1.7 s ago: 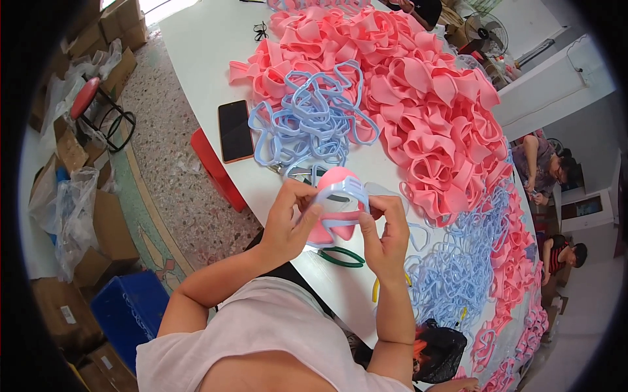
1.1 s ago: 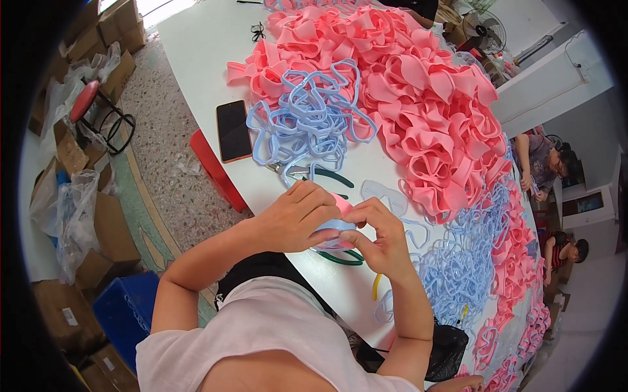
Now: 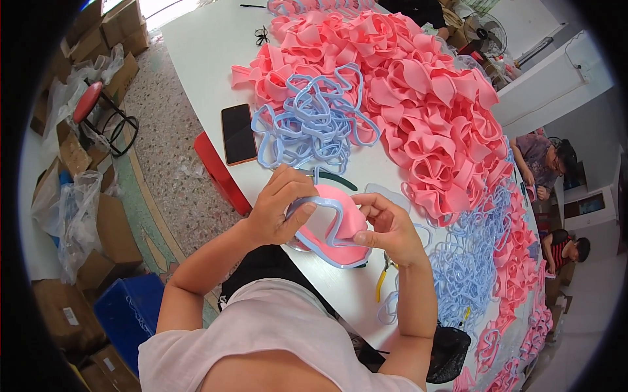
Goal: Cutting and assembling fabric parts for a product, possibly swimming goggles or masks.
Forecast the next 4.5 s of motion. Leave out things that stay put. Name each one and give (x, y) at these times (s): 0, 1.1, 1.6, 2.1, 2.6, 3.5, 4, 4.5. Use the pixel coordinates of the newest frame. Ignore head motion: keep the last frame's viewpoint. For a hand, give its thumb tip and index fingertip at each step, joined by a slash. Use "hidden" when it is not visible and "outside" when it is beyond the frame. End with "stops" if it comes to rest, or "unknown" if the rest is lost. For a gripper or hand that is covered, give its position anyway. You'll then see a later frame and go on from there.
pink and blue swim mask: (331, 225) (341, 209) (339, 209) (336, 192) (343, 184) (333, 183) (293, 166) (280, 175)
green-handled slip-joint pliers: (327, 250) (327, 250) (327, 250) (327, 250) (327, 250) (327, 250) (323, 246) (367, 184)
left hand: (314, 204)/(312, 192) (332, 221)/(333, 204) (319, 226)/(329, 213) (337, 213)/(340, 200) (332, 201)/(334, 187) (317, 196)/(320, 181) (281, 180)/(274, 167) (266, 192)/(265, 177)
right hand: (354, 237)/(349, 199) (341, 224)/(343, 212) (357, 229)/(355, 214) (356, 213)/(359, 203) (360, 207)/(365, 187) (360, 200)/(368, 183) (343, 256)/(343, 244) (407, 196)/(398, 173)

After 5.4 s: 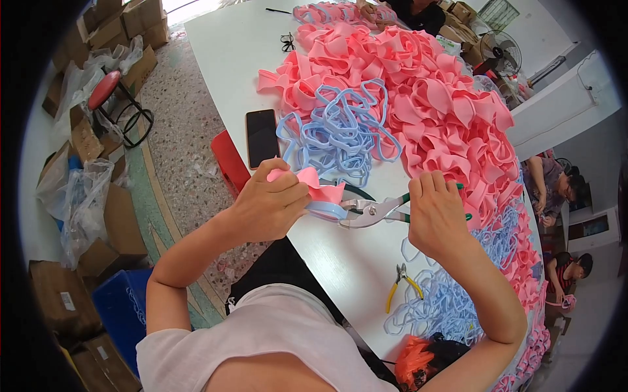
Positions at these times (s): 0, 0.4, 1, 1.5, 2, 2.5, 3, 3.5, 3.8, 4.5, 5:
pink and blue swim mask: (314, 193) (312, 193) (311, 175) (325, 168) (330, 183) (343, 196) (333, 189) (338, 199) (339, 195) (321, 206) (341, 218)
green-handled slip-joint pliers: (392, 209) (393, 210) (396, 189) (380, 199) (402, 177) (393, 174) (402, 182) (383, 194) (383, 192) (338, 255) (345, 258)
left hand: (297, 211)/(303, 199) (301, 212)/(306, 199) (306, 189)/(299, 180) (317, 181)/(306, 173) (322, 193)/(318, 183) (332, 209)/(327, 196) (316, 184)/(323, 163) (327, 184)/(331, 174) (327, 183)/(333, 173) (307, 165)/(314, 162) (340, 187)/(348, 170)
right hand: (416, 204)/(418, 196) (418, 206)/(421, 201) (412, 212)/(413, 194) (395, 217)/(398, 209) (429, 172)/(432, 149) (410, 159)/(414, 148) (424, 163)/(428, 160) (414, 195)/(413, 182) (412, 189)/(413, 180) (349, 265)/(362, 249) (360, 205)/(358, 208)

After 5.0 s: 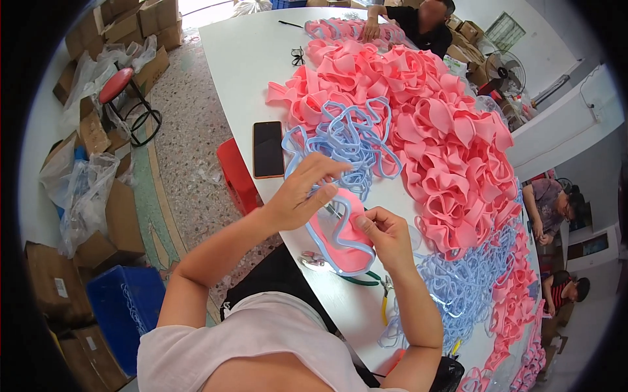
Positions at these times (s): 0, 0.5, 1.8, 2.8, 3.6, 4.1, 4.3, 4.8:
pink and blue swim mask: (339, 229) (346, 240) (350, 180) (360, 181) (392, 213) (364, 198) (351, 193) (332, 191)
green-handled slip-joint pliers: (341, 271) (341, 271) (341, 271) (341, 271) (341, 271) (339, 267) (339, 266) (397, 213)
left hand: (339, 199)/(348, 184) (340, 190)/(352, 189) (356, 211)/(352, 198) (323, 167)/(318, 144) (351, 217)/(353, 201) (328, 207)/(331, 195) (316, 205)/(314, 191) (304, 206)/(303, 192)
right hand: (357, 218)/(355, 221) (385, 239)/(358, 228) (373, 210)/(387, 199) (386, 214)/(395, 202) (420, 232)/(429, 212) (346, 277)/(349, 257) (349, 275)/(349, 264) (423, 219)/(425, 196)

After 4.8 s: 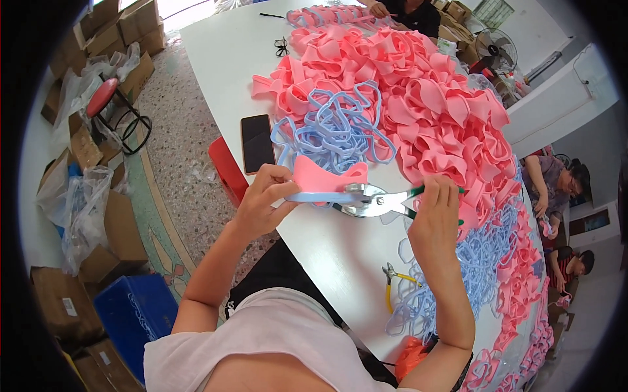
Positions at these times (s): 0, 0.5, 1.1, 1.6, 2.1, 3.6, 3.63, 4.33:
pink and blue swim mask: (326, 183) (330, 193) (303, 160) (391, 239) hidden hidden hidden hidden
green-handled slip-joint pliers: (394, 202) (392, 203) (354, 247) stops
clear mask lens: hidden hidden hidden hidden hidden (388, 168) (392, 166) (384, 225)
left hand: (299, 200)/(297, 187) (306, 212)/(307, 198) (269, 175)/(255, 157) (353, 234)/(355, 204) (336, 207)/(338, 180) (286, 199)/(286, 181) (285, 198)/(286, 181) (359, 156)/(365, 164)
right hand: (422, 206)/(423, 181) (416, 194)/(420, 187) (368, 255)/(375, 246) (417, 253)/(424, 231) (507, 316)/(509, 319) (388, 156)/(389, 149) (392, 152)/(393, 146) (386, 236)/(388, 221)

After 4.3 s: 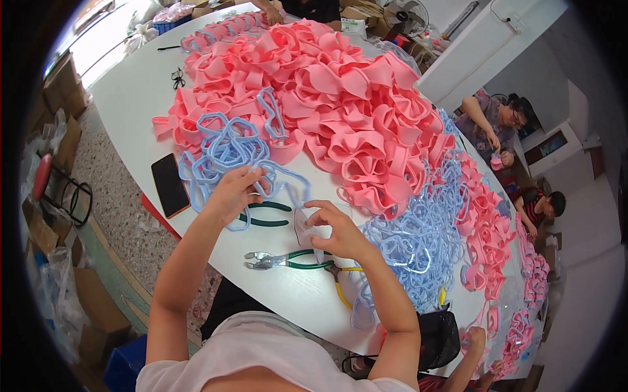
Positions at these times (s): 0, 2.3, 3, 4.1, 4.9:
light blue mask frame: (273, 186) (281, 286) (279, 296) (286, 292) (276, 290)
left hand: (257, 168)/(268, 173) (249, 271)/(251, 266) (247, 289)/(249, 279) (261, 284)/(257, 283) (251, 289)/(243, 283)
right hand: (312, 238)/(310, 222) (311, 286)/(317, 278) (310, 298)/(313, 286) (314, 293)/(320, 284) (308, 292)/(310, 276)

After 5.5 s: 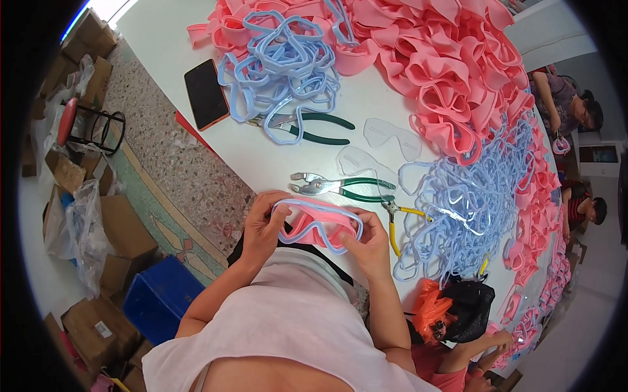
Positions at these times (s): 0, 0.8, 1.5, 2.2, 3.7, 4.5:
light blue mask frame: (318, 223) (323, 225) (329, 237) (332, 243) (330, 229) (321, 225)
pink silicone mask skirt: (319, 224) (323, 230) (331, 242) (332, 247) (331, 233) (326, 231)
left hand: (285, 206)/(289, 196) (290, 210)/(298, 198) (293, 218)/(303, 204) (297, 223)/(307, 209) (296, 213)/(302, 201) (290, 209)/(295, 196)
right hand: (340, 233)/(350, 217) (354, 229)/(355, 219) (371, 240)/(352, 228) (381, 242)/(345, 225) (346, 247)/(349, 235) (355, 263)/(342, 227)

